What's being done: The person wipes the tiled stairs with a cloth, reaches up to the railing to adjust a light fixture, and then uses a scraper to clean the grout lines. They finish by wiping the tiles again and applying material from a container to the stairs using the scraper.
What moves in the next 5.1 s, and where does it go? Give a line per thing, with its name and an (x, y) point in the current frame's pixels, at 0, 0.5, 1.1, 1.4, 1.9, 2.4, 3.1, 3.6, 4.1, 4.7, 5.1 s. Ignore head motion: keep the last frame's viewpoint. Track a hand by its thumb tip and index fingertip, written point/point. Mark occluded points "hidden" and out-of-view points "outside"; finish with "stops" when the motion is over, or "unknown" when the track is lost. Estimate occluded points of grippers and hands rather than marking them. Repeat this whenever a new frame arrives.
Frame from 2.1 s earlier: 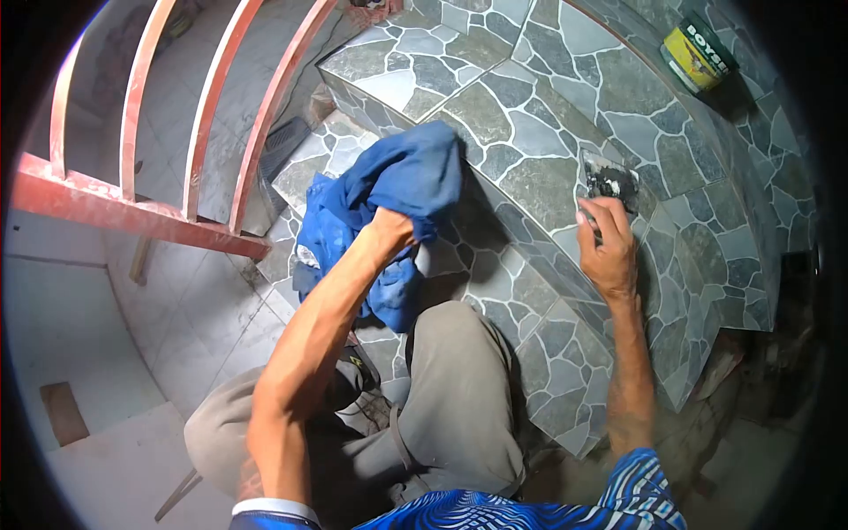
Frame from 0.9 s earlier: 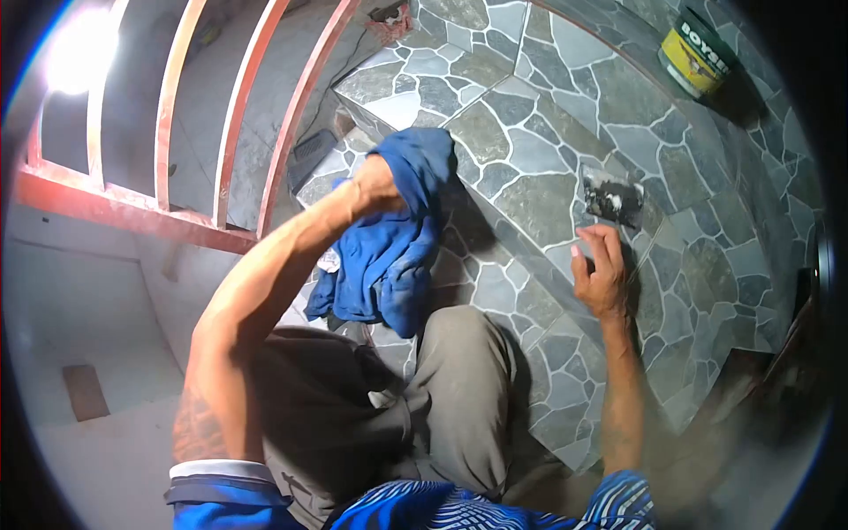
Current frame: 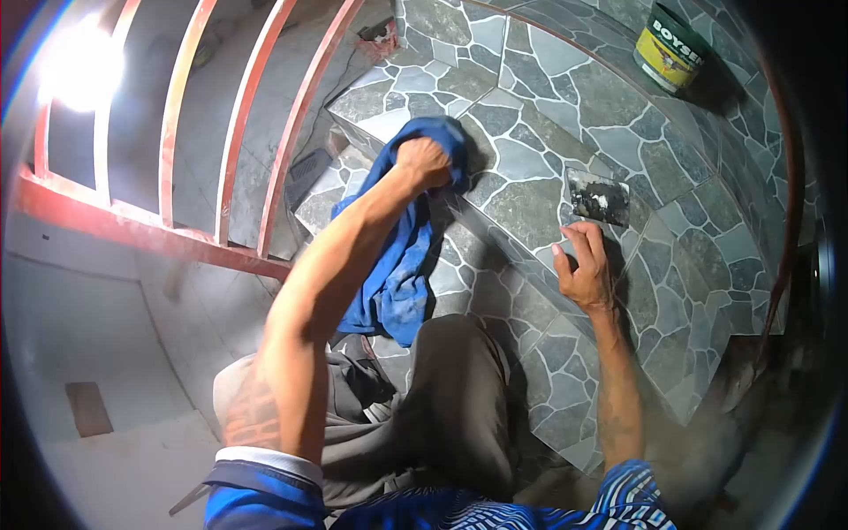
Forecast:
blue cloth: (400, 235) (402, 235) (409, 234) (409, 233) (406, 234) (408, 234) (354, 261) (402, 252) (424, 273) (374, 243) (378, 241)
left hand: (449, 168)/(446, 164) (455, 167)/(452, 157) (456, 167)/(452, 165) (457, 161)/(454, 155) (461, 163)/(457, 161) (457, 163)/(446, 160) (364, 200)/(372, 194) (476, 252)/(479, 225) (517, 269)/(523, 240) (432, 154)/(437, 162) (440, 176)/(441, 183)

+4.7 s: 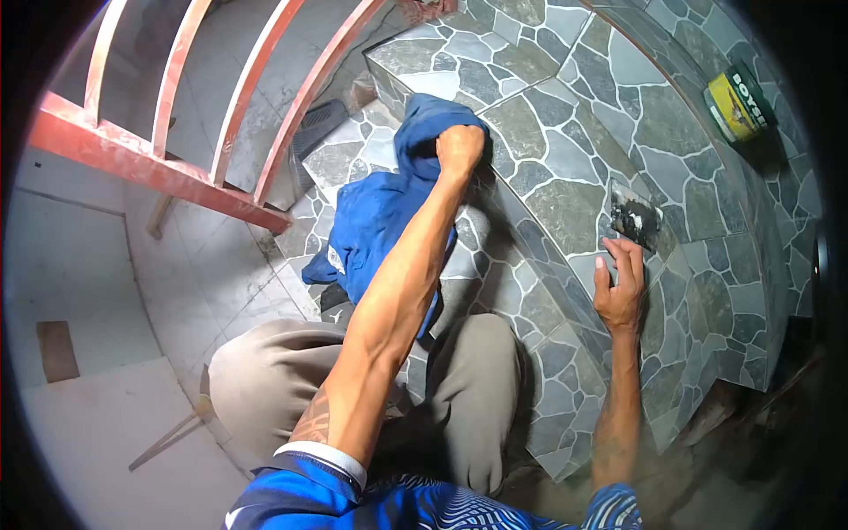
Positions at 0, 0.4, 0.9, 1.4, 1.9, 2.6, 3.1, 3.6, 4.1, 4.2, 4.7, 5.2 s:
blue cloth: (388, 209) (395, 208) (405, 220) (393, 207) (402, 202) (392, 191) (399, 198) (399, 203) (395, 195) (398, 204) (392, 199) (402, 234)
left hand: (472, 127)/(475, 138) (478, 153)/(476, 161) (507, 177)/(506, 175) (470, 138)/(473, 140) (474, 135)/(471, 148) (466, 114)/(462, 124) (487, 161)/(481, 155) (499, 174)/(496, 158) (486, 160)/(471, 159) (508, 173)/(501, 159) (493, 151)/(488, 147) (505, 174)/(504, 179)

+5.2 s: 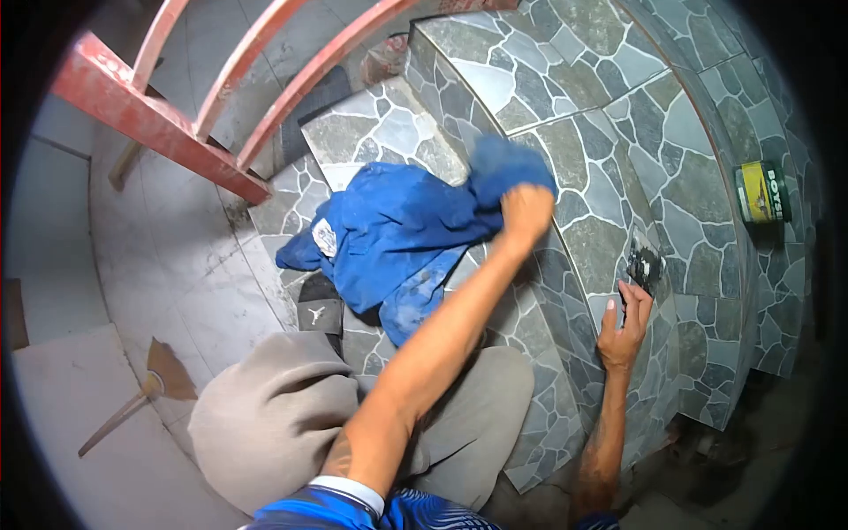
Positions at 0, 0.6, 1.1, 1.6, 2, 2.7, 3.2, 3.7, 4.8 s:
blue cloth: (411, 235) (375, 196) (404, 216) (401, 229) (388, 230) (395, 231) (394, 234) (387, 233) (385, 213)
left hand: (538, 196)/(534, 199) (476, 94)/(473, 99) (513, 169)/(512, 177) (536, 215)/(533, 207) (509, 189)/(508, 185) (509, 184)/(510, 167) (506, 196)/(509, 200) (497, 204)/(496, 202) (499, 164)/(496, 168)
right hand: (613, 304)/(623, 285) (613, 301)/(624, 280) (613, 298)/(623, 278) (618, 289)/(637, 266) (614, 297)/(627, 276) stops

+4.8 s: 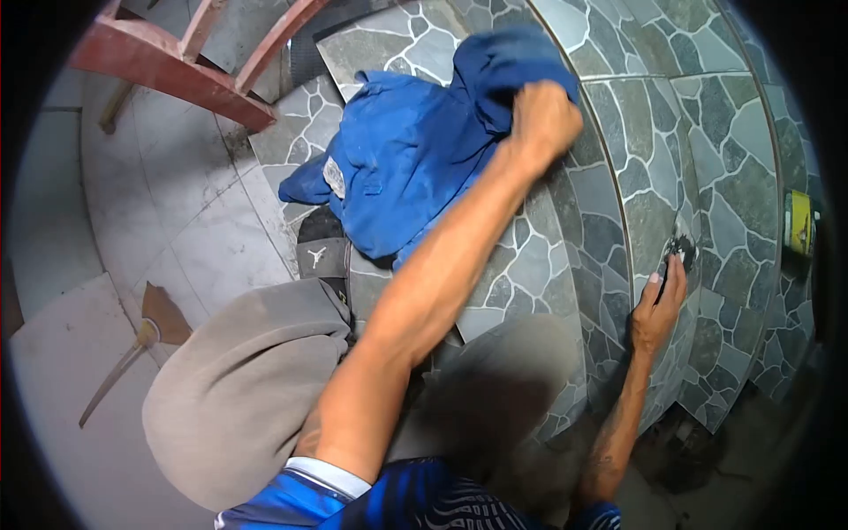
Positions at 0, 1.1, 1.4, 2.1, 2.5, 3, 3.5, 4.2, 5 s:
blue cloth: (417, 146) (443, 157) (450, 163) (452, 164) (456, 164) (460, 172) (446, 179) (437, 186) (439, 182)
left hand: (563, 110)/(557, 114) (597, 167)/(592, 169) (609, 197)/(610, 181) (613, 187)/(605, 179) (624, 204)/(616, 188) (618, 201)/(597, 211) (605, 169)/(595, 176) (574, 216)/(571, 200) (579, 225)/(574, 204)

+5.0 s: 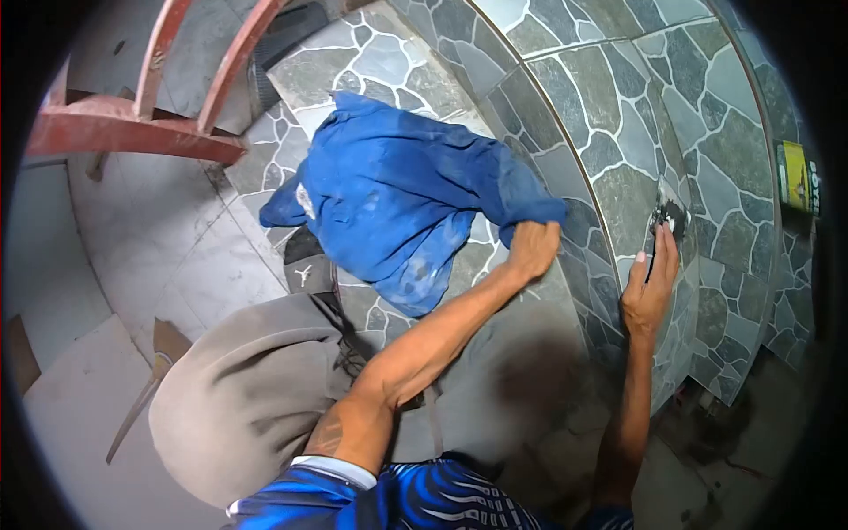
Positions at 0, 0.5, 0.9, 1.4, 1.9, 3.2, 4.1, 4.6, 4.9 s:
blue cloth: (404, 188) (401, 184) (389, 182) (396, 181) (380, 176) (392, 168) (384, 170) (380, 167) (372, 164)
left hand: (554, 210)/(547, 189) (525, 163)/(518, 158) (518, 149)/(514, 149) (522, 167)/(515, 168) (493, 154)/(493, 154) (495, 153)/(483, 155) (489, 133)/(486, 129) (498, 135)/(496, 136) (494, 132)/(488, 132)
right hand: (644, 255)/(661, 227) (644, 255)/(660, 228) (644, 256)/(660, 226) (644, 254)/(659, 225) (646, 254)/(661, 225) (458, 312)/(444, 281) (580, 198)/(619, 166) (581, 197)/(621, 162) (580, 194)/(622, 158)

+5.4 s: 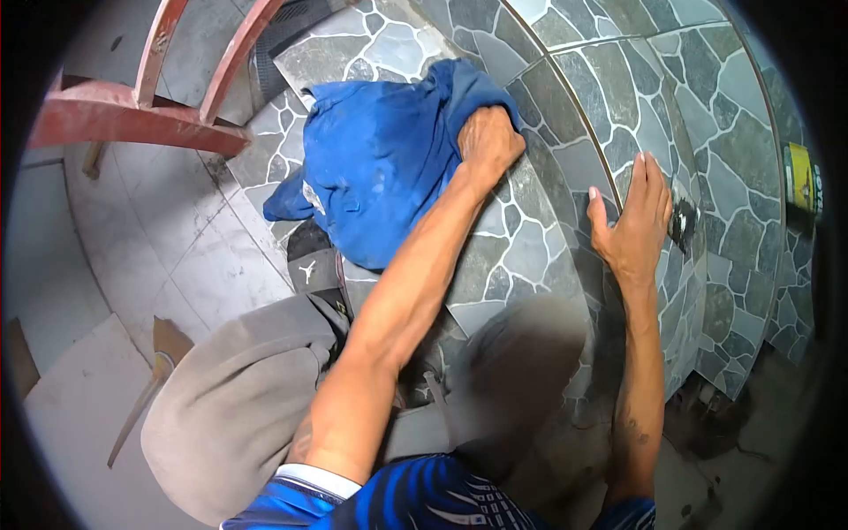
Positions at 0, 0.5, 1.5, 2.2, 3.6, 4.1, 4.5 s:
left hand: (507, 134)/(501, 125) (520, 154)/(510, 148) (476, 116)/(454, 121) (480, 160)/(475, 143) (421, 55)/(405, 58) stops
right hand: (600, 194)/(642, 156) (603, 188)/(645, 153) (606, 197)/(648, 159) (608, 196)/(650, 161) (517, 146)/(530, 143) (518, 142)/(526, 140) (515, 135)/(522, 133)

